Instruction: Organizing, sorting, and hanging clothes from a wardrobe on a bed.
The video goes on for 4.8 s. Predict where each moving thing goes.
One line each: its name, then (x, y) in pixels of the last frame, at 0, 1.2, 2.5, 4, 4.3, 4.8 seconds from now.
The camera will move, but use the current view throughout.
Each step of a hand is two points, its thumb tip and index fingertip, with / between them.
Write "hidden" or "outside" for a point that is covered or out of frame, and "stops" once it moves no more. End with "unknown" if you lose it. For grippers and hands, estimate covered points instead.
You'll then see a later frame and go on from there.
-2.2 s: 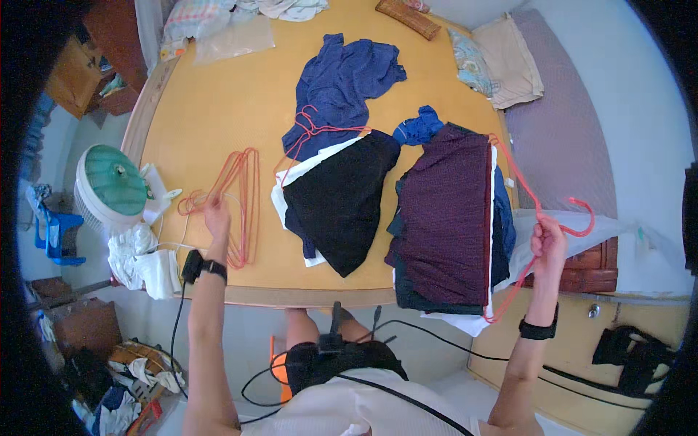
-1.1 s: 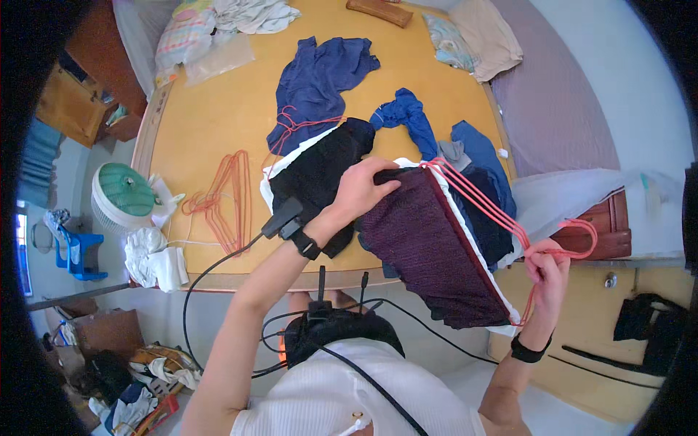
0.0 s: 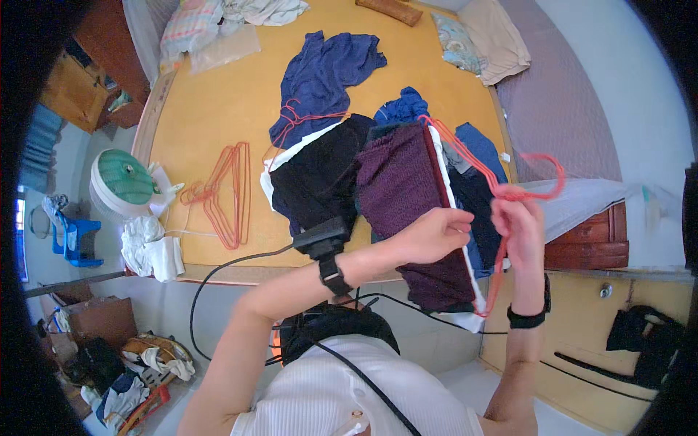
red hanger with maroon and dark green garments: (412, 196) (281, 82) (437, 93) (189, 345) stops
red hanger with white garment: (447, 191) (403, 198) (283, 407) stops
blue striped polo shirt: (402, 108) (402, 108) (417, 96) (457, 104) (463, 87) (389, 126)
left hand: (467, 235)/(471, 219) outside (384, 37)/(386, 37) (334, 121)/(334, 115) (507, 47)/(457, 26) (279, 161)/(323, 101)
right hand: (505, 200)/(499, 192) (362, 171)/(356, 157) (441, 95)/(435, 89) (534, 30)/(530, 13) unknown

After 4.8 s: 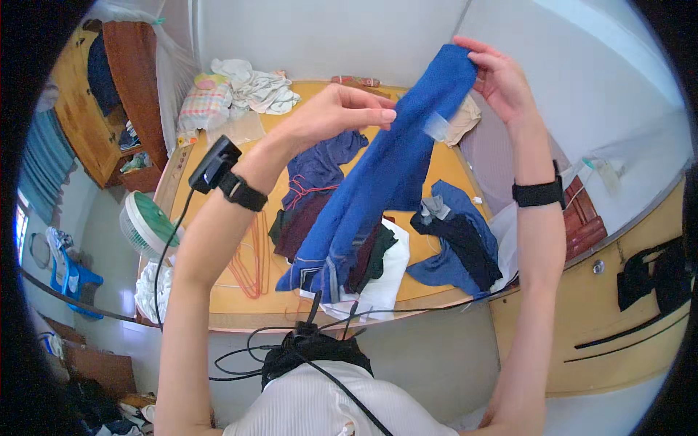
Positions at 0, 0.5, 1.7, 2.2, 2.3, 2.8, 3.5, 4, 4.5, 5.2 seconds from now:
blue striped polo shirt: (382, 180) (399, 161) (408, 161) (407, 146) (408, 145) (398, 165) (387, 153) (394, 213) (382, 221) (325, 186)
left hand: (392, 111)/(389, 111) (364, 137)/(371, 122) (387, 90)/(377, 72) (381, 65)/(364, 49) (381, 60)/(364, 42) (385, 107)/(381, 109) (395, 38)/(409, 59) (364, 216)/(366, 208) (354, 151)/(370, 149) (311, 100)/(326, 101)
right hand: (472, 52)/(455, 41) (464, 71)/(431, 43) (532, 134)/(524, 93) (531, 120)/(523, 90) (533, 119)/(524, 89) (513, 120)/(507, 98) (390, 218)/(370, 215) (443, 165)/(411, 155) (451, 209)/(434, 198) (374, 204)/(369, 190)

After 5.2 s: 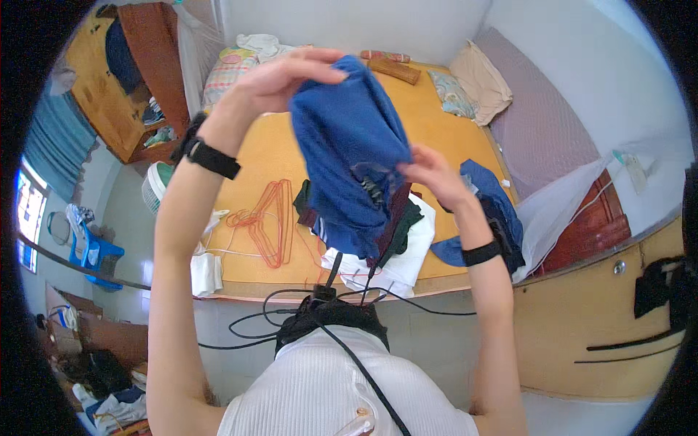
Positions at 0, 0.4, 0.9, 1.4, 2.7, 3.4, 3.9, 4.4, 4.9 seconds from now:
blue striped polo shirt: (351, 153) (400, 195) (394, 176) (367, 174) (390, 157) (375, 142) (381, 145) (365, 162) (367, 182)
left hand: (339, 58)/(354, 60) (379, 201)/(365, 187) (360, 179)/(364, 166) (393, 81)/(398, 93) (328, 107)/(325, 100) (303, 48)/(305, 51) (378, 149)/(355, 139) (384, 87)/(392, 84) (343, 114)/(344, 114)
right hand: (401, 168)/(397, 155) (429, 85)/(417, 82) (484, 99)/(479, 100) (409, 152)/(407, 141) (470, 95)/(460, 86) (463, 122)/(464, 129) (437, 19)/(420, 12) (377, 143)/(381, 118) (406, 104)/(385, 111)

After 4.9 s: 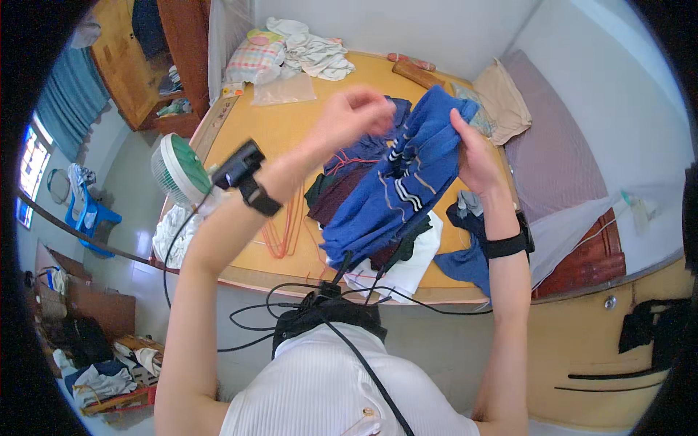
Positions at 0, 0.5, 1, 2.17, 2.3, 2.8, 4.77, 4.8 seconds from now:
blue striped polo shirt: (404, 180) (425, 175) (458, 148) (363, 162) (367, 160) (381, 144) (426, 123) (425, 117)
left hand: (390, 108)/(388, 108) (433, 129)/(442, 152) outside/(470, 14) (266, 45)/(273, 38) (258, 57)/(263, 47) (267, 44)/(268, 46) (367, 51)/(372, 47) (368, 42)/(372, 39)
right hand: (456, 110)/(431, 112) (459, 132)/(460, 114) (574, 173)/(560, 155) (463, 183)/(463, 176) (488, 177)/(488, 167) (503, 134)/(503, 134) (545, 111)/(540, 101) (550, 105)/(545, 95)

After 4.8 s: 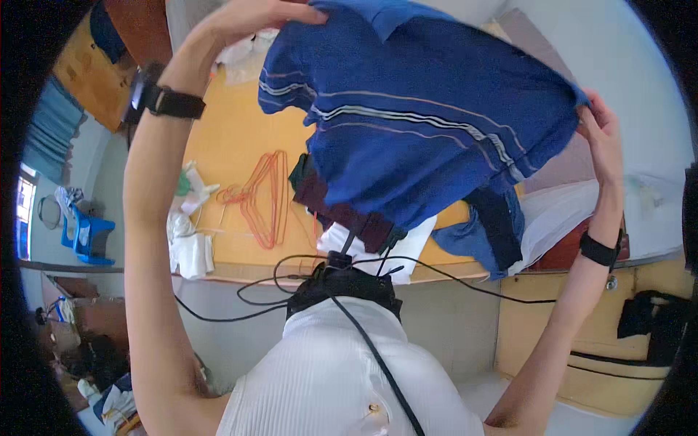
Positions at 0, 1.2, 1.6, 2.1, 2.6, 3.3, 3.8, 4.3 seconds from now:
red hanger with maroon and dark green garments: (344, 215) (344, 215) (344, 215) (344, 215) (337, 159) (374, 168) (382, 161) (387, 155)
blue striped polo shirt: (412, 109) (453, 117) (374, 175) (349, 193) (349, 193) (349, 193) (353, 192) (355, 188)
left hand: (322, 22)/(330, 15) (420, 59)/(425, 64) (368, 134)/(369, 118) (310, 272)/(308, 276) (307, 277)/(302, 280) (320, 223)/(319, 224) (326, 239)/(316, 238) (340, 238)/(338, 236)
right hand: (577, 102)/(571, 86) (536, 68)/(520, 51) (409, 119)/(406, 113) (367, 260)/(365, 256) (357, 268)/(353, 260) (369, 240)/(375, 240) (379, 230)/(376, 225) (380, 231)/(381, 228)

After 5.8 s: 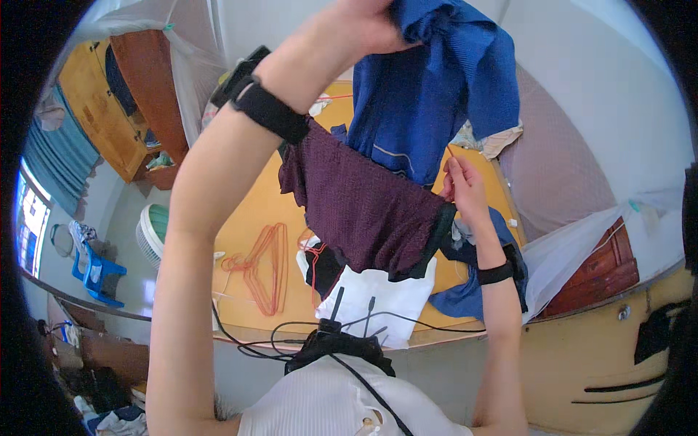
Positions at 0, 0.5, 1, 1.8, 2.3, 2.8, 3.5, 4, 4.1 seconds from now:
red hanger with maroon and dark green garments: (365, 207) (420, 127) (369, 111) (355, 139) (354, 144) (340, 144) (457, 253) (450, 236) (446, 236)
blue striped polo shirt: (425, 87) (313, 212) (418, 179) (376, 207) (391, 204) (379, 234) (349, 199) (340, 191) (351, 209)
left hand: outside (230, 266)/(251, 173) (360, 140)/(355, 133) (386, 290)/(396, 270) (413, 223)/(401, 212) (386, 221)/(373, 215) (271, 123)/(267, 127) (269, 98)/(261, 81) (353, 164)/(342, 142)
right hand: (452, 160)/(445, 170) (493, 137)/(483, 141) (532, 151)/(520, 151) (485, 169)/(474, 167) (487, 169)/(478, 164) (474, 179)/(467, 177) (525, 196)/(514, 194) (505, 168)/(496, 164) (500, 166)/(491, 160)

